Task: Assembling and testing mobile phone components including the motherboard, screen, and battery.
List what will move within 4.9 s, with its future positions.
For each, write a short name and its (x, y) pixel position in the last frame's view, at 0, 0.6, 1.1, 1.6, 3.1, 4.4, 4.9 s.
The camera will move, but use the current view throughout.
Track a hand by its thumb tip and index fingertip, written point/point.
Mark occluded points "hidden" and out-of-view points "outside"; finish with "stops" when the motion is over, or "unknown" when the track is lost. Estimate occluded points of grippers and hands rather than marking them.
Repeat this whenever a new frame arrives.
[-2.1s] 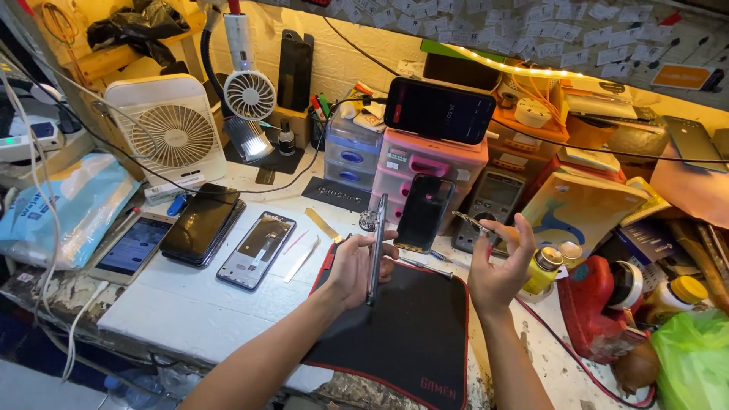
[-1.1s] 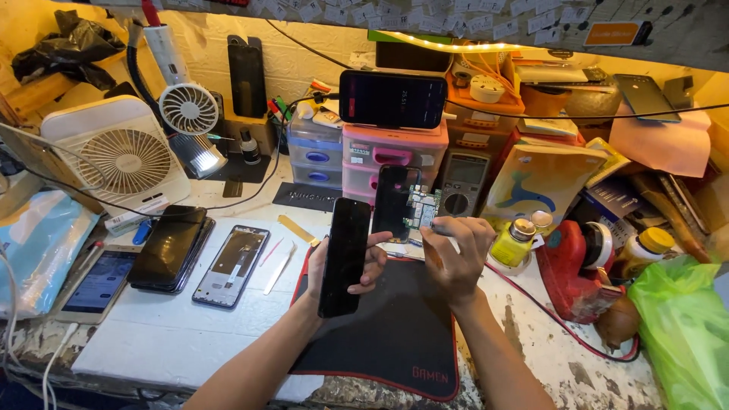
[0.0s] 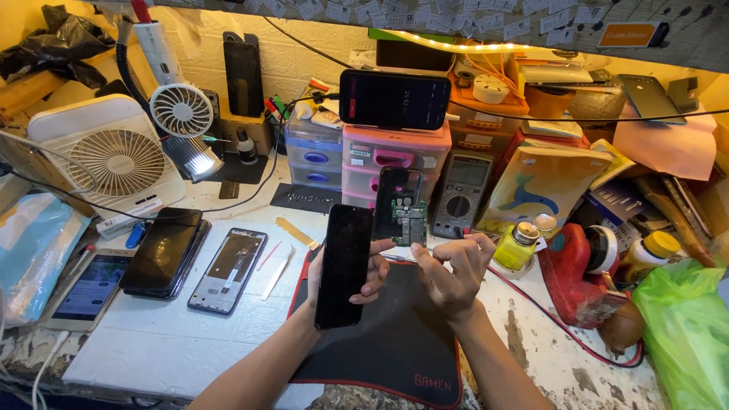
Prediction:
opened phone with screen and battery: (344, 266) (378, 284) (395, 310) (387, 314) stops
green phone motherboard: (409, 221) (445, 204) (426, 211) (389, 230) (380, 242) (362, 240) (369, 249)
pink cotton swab: (269, 255) (269, 255) (269, 255) (269, 255) hidden hidden (525, 203)
left hand: (334, 238)/(395, 241) (381, 265)/(378, 249) (397, 296)/(397, 281) (360, 247)/(367, 251) (269, 248)/(271, 248) (371, 246)/(377, 245) (377, 259)/(385, 256)
right hand: (409, 246)/(419, 254) (451, 221)/(445, 232) (430, 228)/(430, 237) (404, 246)/(403, 252) (391, 245)/(396, 230) (371, 261)/(372, 246) (511, 211)/(510, 207)

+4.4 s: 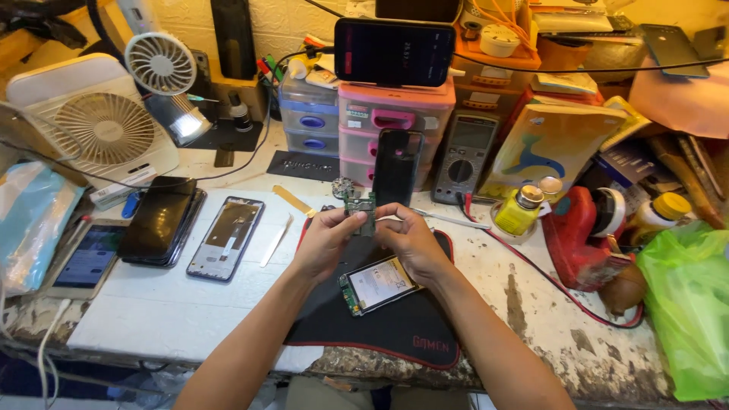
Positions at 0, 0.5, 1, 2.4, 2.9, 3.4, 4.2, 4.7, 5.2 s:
green phone motherboard: (360, 210) (366, 218) (367, 222) (369, 220) (366, 221) (368, 223) (375, 215) (376, 222) (377, 223)
pink cotton swab: hidden (533, 168) (560, 177) (517, 183) (398, 220) stops
left hand: (368, 215)/(375, 214) (375, 228)/(383, 225) (370, 236)/(378, 227) (373, 230)/(376, 231) (380, 224)/(376, 224) (379, 225)/(375, 231) (376, 230)/(371, 215) (376, 229)/(375, 222) (377, 231)/(376, 225)
right hand: (369, 230)/(370, 215) (515, 177)/(514, 173) (545, 183)/(546, 182) (507, 182)/(511, 177) (398, 213)/(401, 223) (395, 215)/(397, 225) (389, 220)/(391, 219) stops

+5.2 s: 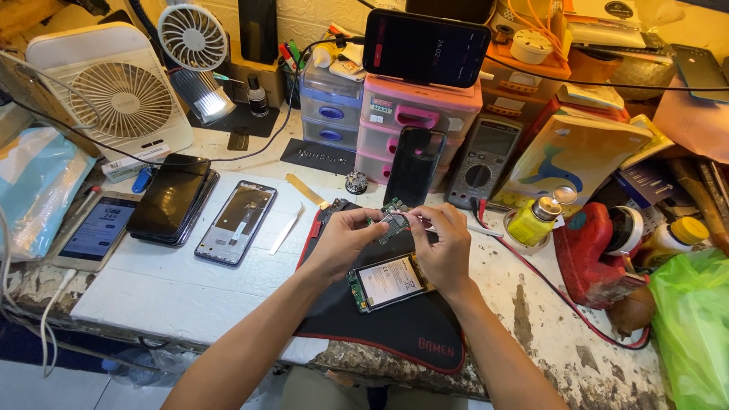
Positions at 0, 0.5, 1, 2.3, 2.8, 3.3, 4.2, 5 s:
left hand: (393, 228)/(392, 222) (390, 225)/(389, 218) (391, 225)/(390, 219) (391, 229)/(390, 219) (388, 225)/(386, 217) stops
right hand: (410, 216)/(409, 213) (411, 215)/(410, 215) (408, 217)/(407, 217) (409, 216)/(409, 237) (415, 211)/(413, 217) (402, 225)/(403, 221) (407, 217)/(408, 230) (406, 218)/(408, 218)

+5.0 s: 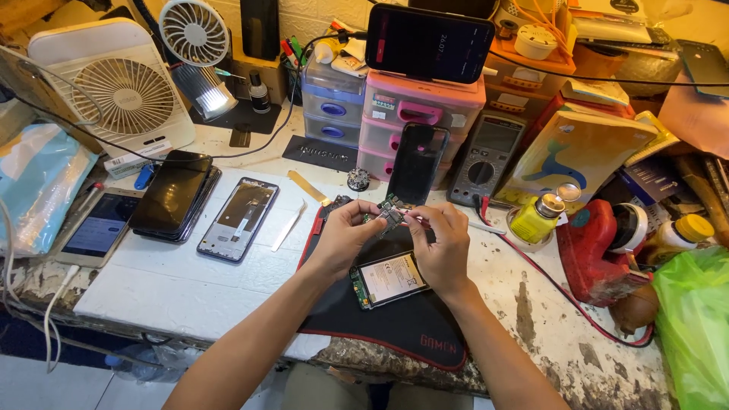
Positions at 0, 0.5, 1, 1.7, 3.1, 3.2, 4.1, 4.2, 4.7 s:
pink cotton swab: (415, 218) (419, 220) (424, 209) (433, 205) (416, 222) stops
right hand: (408, 215)/(410, 215) (413, 213)/(411, 215) (425, 207)/(426, 209) (426, 203)/(432, 204) (407, 216)/(406, 218) stops

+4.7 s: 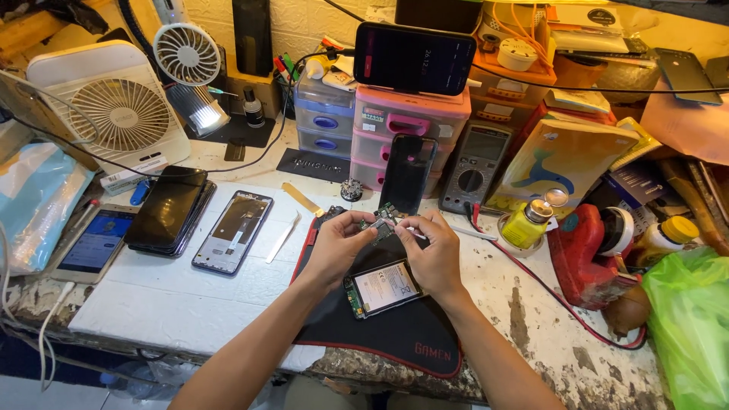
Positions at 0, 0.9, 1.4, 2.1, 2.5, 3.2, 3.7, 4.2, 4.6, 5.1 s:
pink cotton swab: (407, 229) (406, 229) (401, 229) (399, 235) (399, 235) (403, 229) (409, 227) (555, 207) (555, 212) (554, 214)
right hand: (399, 225)/(397, 227) (399, 224)/(397, 226) (396, 226)/(394, 227) (389, 231)/(387, 233) (388, 231)/(390, 233) (394, 226)/(395, 228) (400, 223)/(402, 224) (556, 205)/(559, 205) (552, 216)/(553, 215) (550, 219)/(550, 219)

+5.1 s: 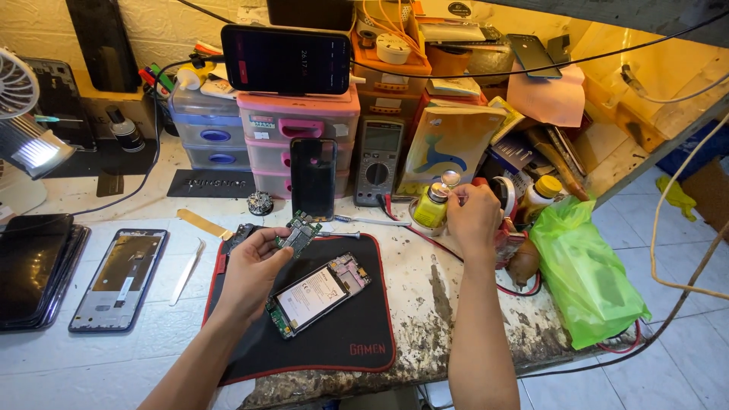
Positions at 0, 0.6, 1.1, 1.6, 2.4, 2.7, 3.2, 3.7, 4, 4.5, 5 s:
pink cotton swab: (453, 191) (331, 220) (312, 233) (309, 235) (318, 229) (314, 231) stops
right hand: (451, 196)/(451, 197) (325, 219)/(328, 220) (307, 235)/(309, 233) (305, 238)/(306, 238) (311, 229)/(311, 227) (311, 235)/(311, 233) (310, 235)/(312, 232) (310, 236)/(313, 233) (309, 234)/(311, 234) stops

